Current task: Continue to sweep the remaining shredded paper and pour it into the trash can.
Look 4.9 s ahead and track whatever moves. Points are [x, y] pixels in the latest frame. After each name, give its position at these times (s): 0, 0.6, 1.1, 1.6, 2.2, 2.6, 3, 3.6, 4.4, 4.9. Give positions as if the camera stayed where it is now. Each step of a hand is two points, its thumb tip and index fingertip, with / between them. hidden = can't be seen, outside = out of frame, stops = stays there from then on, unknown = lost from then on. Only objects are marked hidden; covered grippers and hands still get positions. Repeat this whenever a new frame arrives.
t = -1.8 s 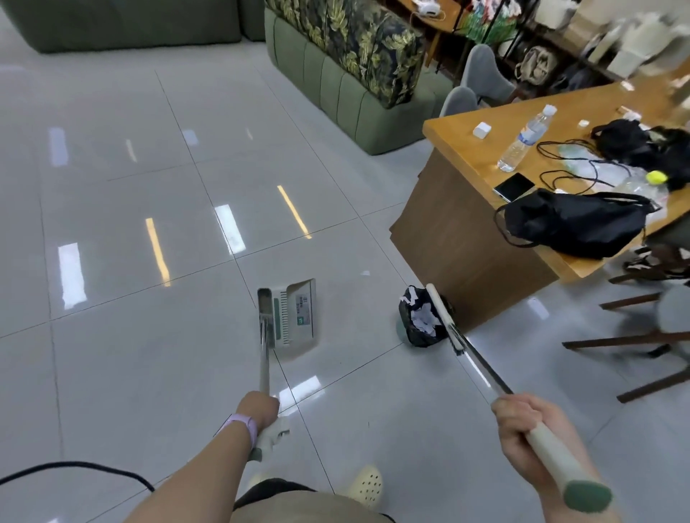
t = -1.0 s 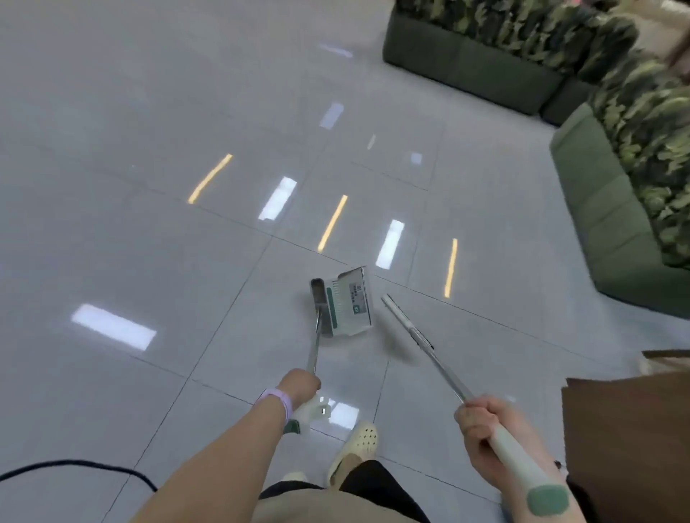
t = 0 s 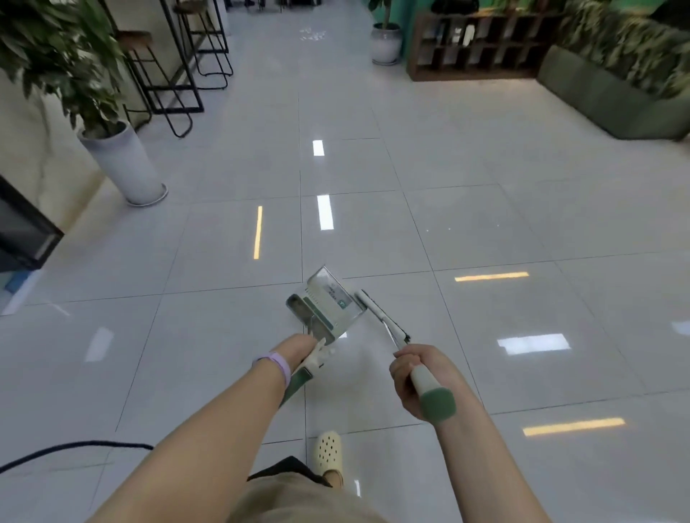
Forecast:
long-handled white and green dustpan: [327, 306] [336, 178] [345, 100] [331, 68] [363, 31] [353, 18] outside outside outside outside
white and green broom: [392, 336] [376, 164] [375, 81] [361, 38] [377, 7] outside outside outside outside outside
left hand: [316, 343]/[322, 348] [330, 192]/[328, 196] [349, 73]/[339, 96] [343, 40]/[341, 47] [362, 10]/[361, 16] [349, 1]/[345, 0] outside outside outside outside
right hand: [394, 356]/[419, 358] [376, 183]/[386, 177] [376, 93]/[383, 88] [367, 48]/[374, 45] [378, 17]/[382, 11] [364, 5]/outside outside outside outside outside

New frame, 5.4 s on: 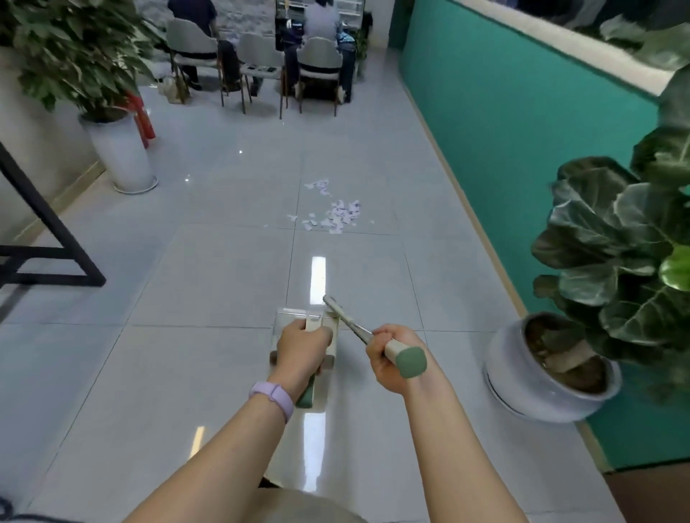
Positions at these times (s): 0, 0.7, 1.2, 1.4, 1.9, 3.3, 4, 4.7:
long-handled white and green dustpan: [310, 322] [394, 186] [385, 143] [381, 131] [369, 120] [337, 128] [297, 134] [292, 129]
white and green broom: [357, 329] [420, 175] [404, 135] [400, 125] [399, 126] [352, 91] [292, 120] [319, 113]
pile of shredded white paper: [336, 215] [336, 215] [336, 215] [336, 215] [336, 215] [347, 105] [324, 107] [312, 108]
left hand: [324, 337]/[324, 338] [383, 186]/[381, 182] [378, 144]/[376, 142] [377, 126]/[374, 127] [366, 124]/[366, 121] [332, 130]/[335, 131] [295, 140]/[299, 139] [292, 134]/[292, 134]
right hand: [371, 335]/[379, 335] [420, 179]/[418, 170] [402, 144]/[405, 140] [398, 128]/[399, 131] [393, 125]/[393, 127] [341, 97]/[343, 92] [301, 123]/[299, 122] [331, 116]/[328, 119]

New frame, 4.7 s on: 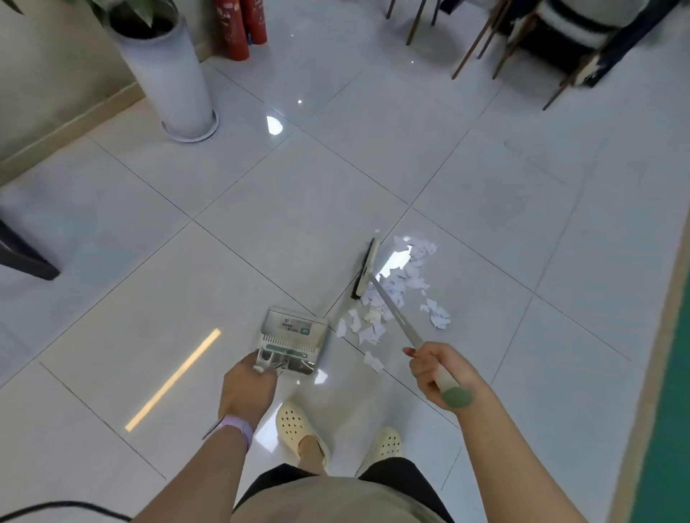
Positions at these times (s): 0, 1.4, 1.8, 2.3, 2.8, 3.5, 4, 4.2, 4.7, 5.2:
long-handled white and green dustpan: [291, 342] [339, 268] [349, 272] [354, 271] [356, 275] [354, 280] [349, 282] [345, 281] [349, 282] [350, 292]
white and green broom: [399, 317] [445, 270] [508, 257] [498, 267] [490, 299] [493, 337] [469, 334] [490, 331] [451, 286] [450, 321]
pile of shredded white paper: [395, 286] [408, 270] [408, 270] [417, 269] [421, 274] [426, 274] [408, 278] [400, 276] [400, 276] [384, 302]
left hand: [271, 368]/[272, 366] [312, 239]/[305, 256] [318, 245]/[310, 261] [316, 243]/[309, 261] [318, 246]/[311, 265] [319, 254]/[310, 275] [317, 260]/[309, 280] [313, 263]/[306, 284] [310, 274]/[303, 293] [316, 271]/[306, 289]
right hand: [414, 359]/[408, 351] [483, 303]/[484, 307] [554, 284]/[570, 293] [519, 302]/[522, 302] [525, 345]/[525, 345] [490, 375]/[489, 378] [484, 386]/[485, 383] [528, 399]/[529, 394] [464, 325]/[461, 328] [485, 363]/[486, 357]

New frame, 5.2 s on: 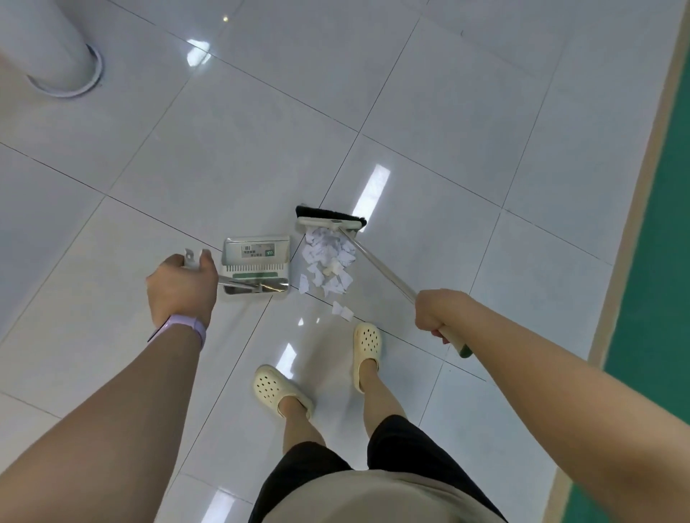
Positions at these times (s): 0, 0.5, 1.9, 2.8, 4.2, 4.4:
long-handled white and green dustpan: [257, 266] [234, 310] [333, 478] outside [359, 319] [362, 331]
white and green broom: [389, 274] [398, 324] [456, 454] [464, 413] [419, 263] [424, 296]
pile of shredded white paper: [328, 257] [329, 266] [329, 266] [367, 387] [367, 265] [365, 288]
left hand: [202, 251]/[197, 275] [174, 330]/[168, 337] [305, 512]/[288, 515] outside [327, 314]/[311, 322] [331, 316]/[314, 321]
right hand: [429, 317]/[433, 307] [441, 401]/[441, 394] [512, 470]/[508, 460] [535, 443]/[534, 434] [462, 304]/[461, 303] [479, 334]/[479, 335]

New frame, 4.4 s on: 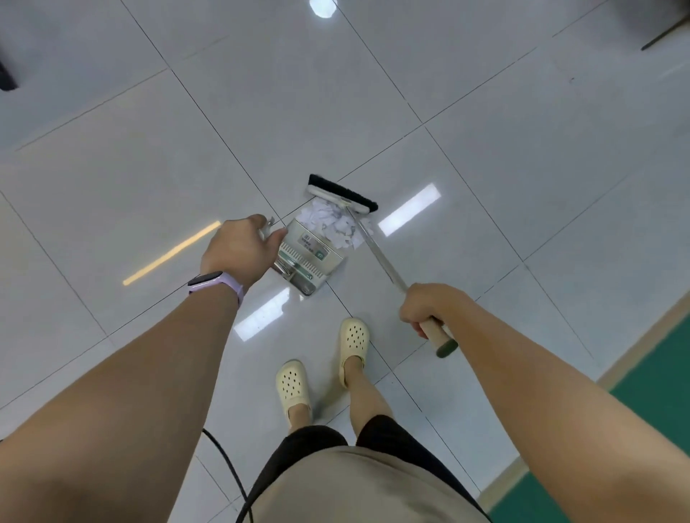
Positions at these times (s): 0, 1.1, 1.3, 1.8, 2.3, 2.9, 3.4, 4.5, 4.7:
long-handled white and green dustpan: [306, 259] [283, 317] [280, 342] [320, 351] [323, 348] [316, 356] [291, 381] [276, 424] [253, 409]
white and green broom: [383, 260] [419, 362] [433, 371] [396, 368] [385, 414] [425, 461] [390, 429] [444, 449] [426, 434]
pile of shredded white paper: [331, 222] [297, 306] [290, 334] [333, 344] [333, 340] [323, 346] [300, 367] [267, 405] [242, 391]
left hand: [282, 226]/[266, 227] [240, 305]/[225, 309] [246, 321]/[230, 324] [289, 327]/[269, 323] [279, 330]/[262, 325] [274, 342]/[254, 331] [287, 412]/[276, 405] outside outside
right hand: [416, 320]/[415, 323] [436, 451]/[432, 443] [442, 452]/[441, 438] [389, 423]/[387, 428] [402, 497]/[401, 473] outside [399, 494]/[398, 482] [454, 461]/[473, 494] [441, 454]/[456, 475]

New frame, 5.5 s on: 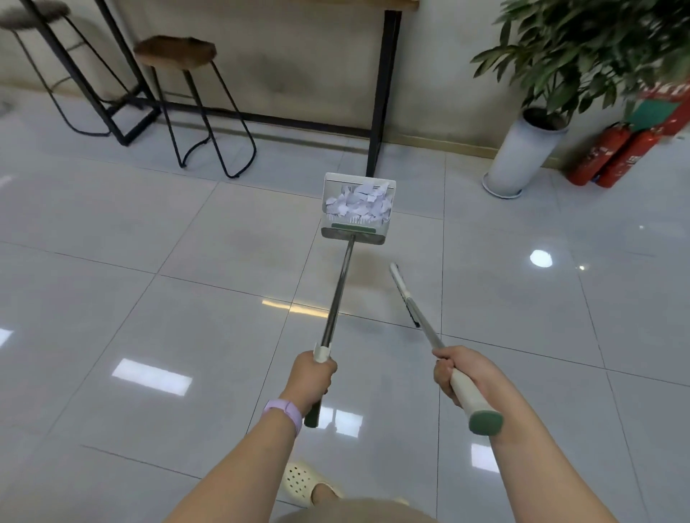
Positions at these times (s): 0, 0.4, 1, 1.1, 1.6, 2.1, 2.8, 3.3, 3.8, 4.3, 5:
long-handled white and green dustpan: [356, 222] [254, 225] [121, 191] [105, 180] outside outside outside outside outside outside outside
white and green broom: [430, 332] [326, 278] [211, 205] [195, 188] [84, 145] outside outside outside outside outside outside
pile of shredded white paper: [359, 203] [254, 209] [113, 177] [96, 166] outside outside outside outside outside outside outside
left hand: [329, 367]/[330, 367] [255, 338]/[253, 338] [182, 260]/[178, 261] [168, 243]/[164, 245] [75, 203]/[73, 206] outside outside outside outside outside outside
right hand: [431, 359]/[444, 362] [331, 304]/[334, 301] [220, 228]/[217, 227] [205, 212]/[201, 212] [102, 163]/[99, 163] outside outside outside outside outside outside

